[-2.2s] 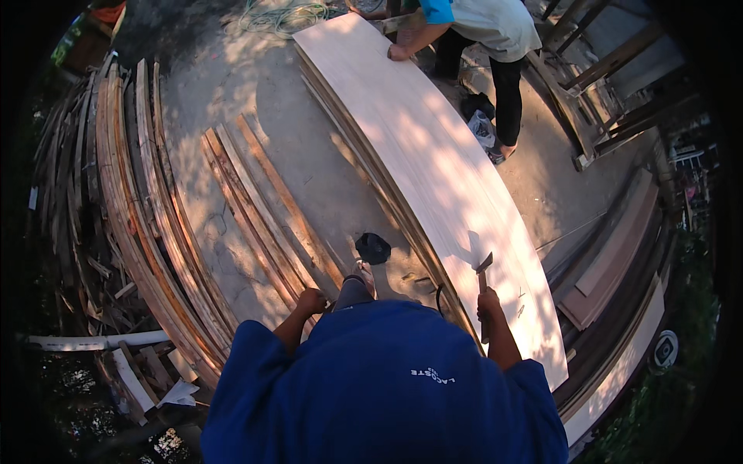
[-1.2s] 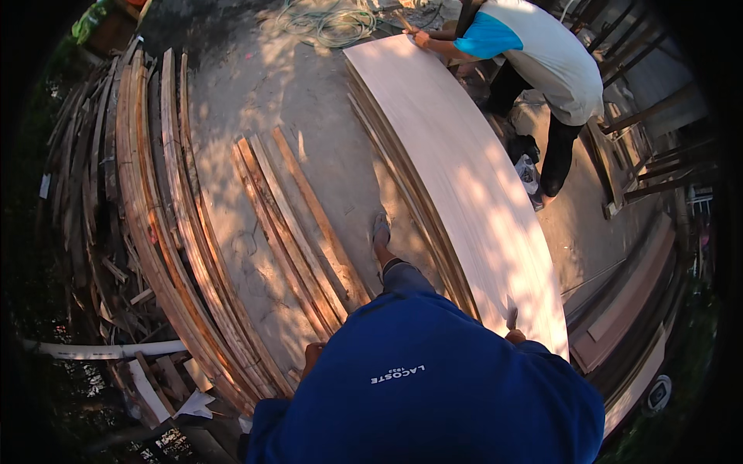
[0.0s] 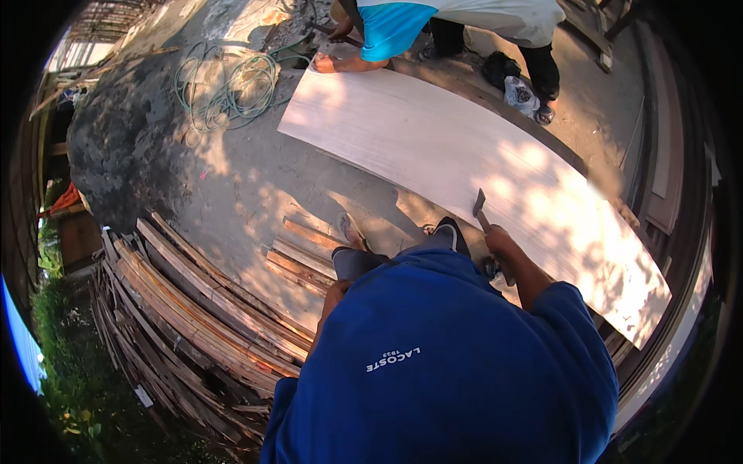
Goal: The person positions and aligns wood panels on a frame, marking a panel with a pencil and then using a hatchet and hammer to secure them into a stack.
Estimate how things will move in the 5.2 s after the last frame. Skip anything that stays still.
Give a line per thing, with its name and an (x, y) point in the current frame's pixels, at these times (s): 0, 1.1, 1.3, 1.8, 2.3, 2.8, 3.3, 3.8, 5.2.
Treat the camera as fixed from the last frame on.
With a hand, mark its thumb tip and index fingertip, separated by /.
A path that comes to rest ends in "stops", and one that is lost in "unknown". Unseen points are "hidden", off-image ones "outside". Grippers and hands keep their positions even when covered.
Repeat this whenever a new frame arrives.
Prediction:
hatchet with wooden handle: (489, 229) (358, 258) (348, 260) (388, 259) (462, 269) (479, 262) (478, 247) (482, 250) (446, 232)
right hand: (487, 236)/(487, 234) (344, 282)/(356, 274) (336, 289)/(347, 278) (373, 266)/(375, 267) (439, 262)/(447, 267) (459, 266)/(475, 269) (469, 262)/(483, 258) (473, 265)/(487, 259) (439, 238)/(453, 232)

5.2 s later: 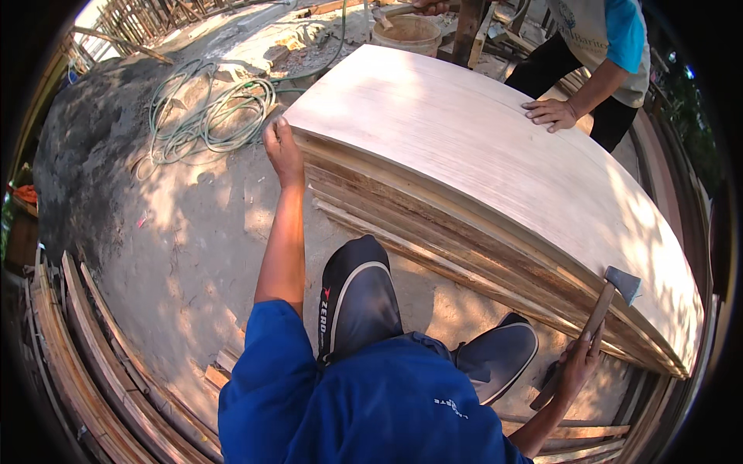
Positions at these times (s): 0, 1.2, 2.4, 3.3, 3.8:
hatchet with wooden handle: (596, 321) (667, 323) (641, 330) (679, 319) (625, 291)
left hand: (290, 120)/(293, 119) (275, 98)/(288, 99) (278, 99)/(288, 98) (279, 100)/(290, 102) (274, 96)/(276, 99)
right hand: (590, 333)/(600, 319) (647, 349)/(665, 339) (637, 345)/(651, 332) (646, 344)/(661, 330) (623, 318)/(629, 303)

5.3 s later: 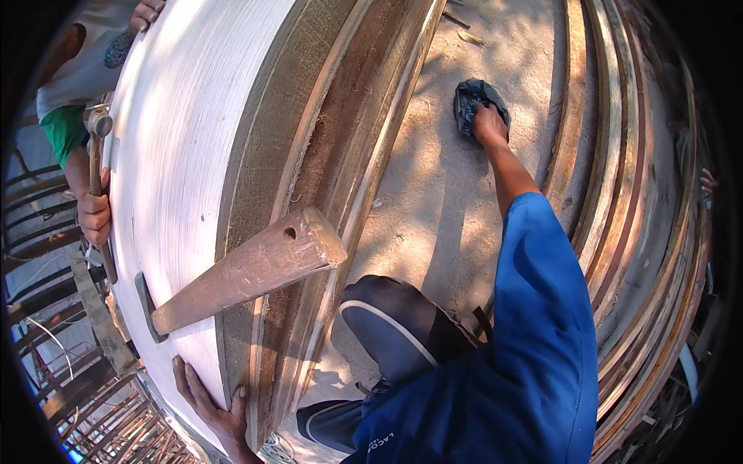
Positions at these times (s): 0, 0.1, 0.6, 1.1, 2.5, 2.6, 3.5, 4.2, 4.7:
hatchet with wooden handle: (226, 282) (226, 282) (226, 282) (226, 282) (226, 282) (179, 258) (178, 416) (221, 449) (207, 463)
small steel nail: hidden hidden hidden hidden (266, 437) (262, 440) (235, 453) stops
left hand: (240, 387)/(184, 361) (240, 387)/(184, 361) (245, 384)/(189, 358) (244, 369)/(198, 354) (262, 443)/(258, 441) (260, 446)/(255, 444) (236, 454)/(226, 452) stops
right hand: (483, 108)/(480, 106) (481, 109)/(478, 110) (483, 104)/(484, 100) (459, 154)/(461, 136) (190, 354)/(160, 328) (179, 322)/(139, 282) (236, 458)/(208, 435) (237, 462)/outside outside

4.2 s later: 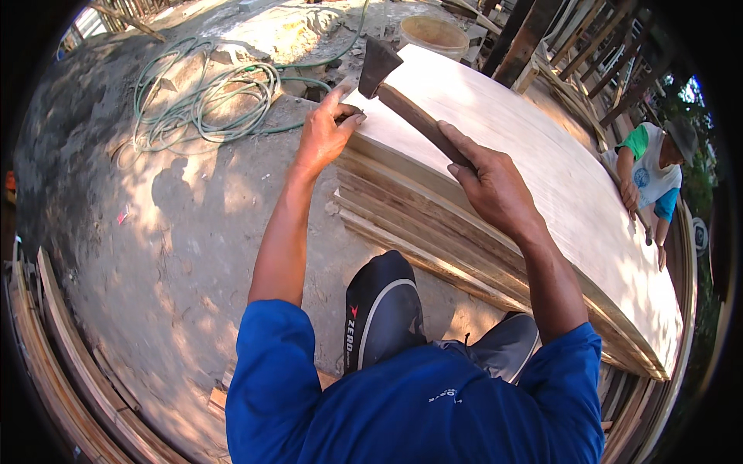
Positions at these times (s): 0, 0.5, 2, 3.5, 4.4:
hatchet with wooden handle: (420, 119) (442, 92) (541, 165) (430, 109) (492, 53)
left hand: (359, 116)/(349, 86) (364, 119)/(351, 88) (329, 113)/(344, 119) stops
right hand: (456, 168)/(443, 125) (458, 160)/(459, 108) (536, 199)/(548, 170) (458, 173)/(457, 127) (489, 132)/(513, 77)

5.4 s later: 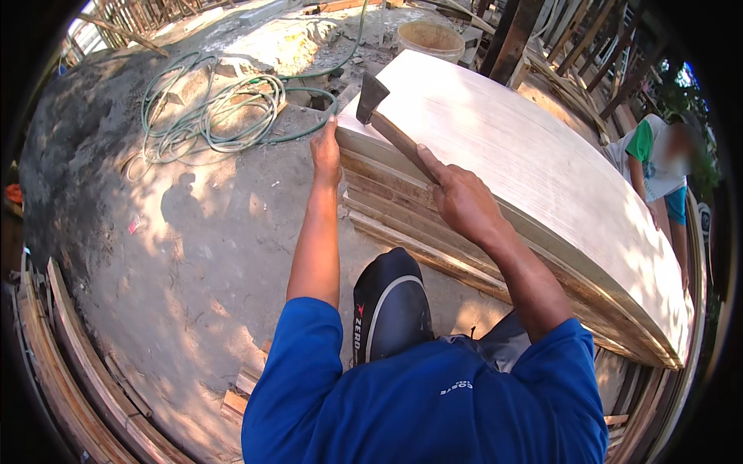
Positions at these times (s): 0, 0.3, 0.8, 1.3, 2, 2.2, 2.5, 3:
hatchet with wooden handle: (401, 139) (474, 70) (398, 136) (394, 144) (517, 176) (563, 202) (573, 206) (573, 206)
left hand: (331, 121)/(344, 122) (333, 125)/(344, 125) (308, 130)/(331, 121) (308, 135)/(330, 124) (352, 108)/(347, 99) (545, 200)/(559, 184) (604, 292)/(627, 285) (605, 297)/(630, 284)
right hand: (436, 180)/(417, 143) (461, 145)/(480, 95) (446, 180)/(425, 145) (436, 176)/(422, 134) (550, 202)/(546, 188) (600, 228)/(604, 216) (574, 353)/(576, 352) (567, 378)/(564, 379)

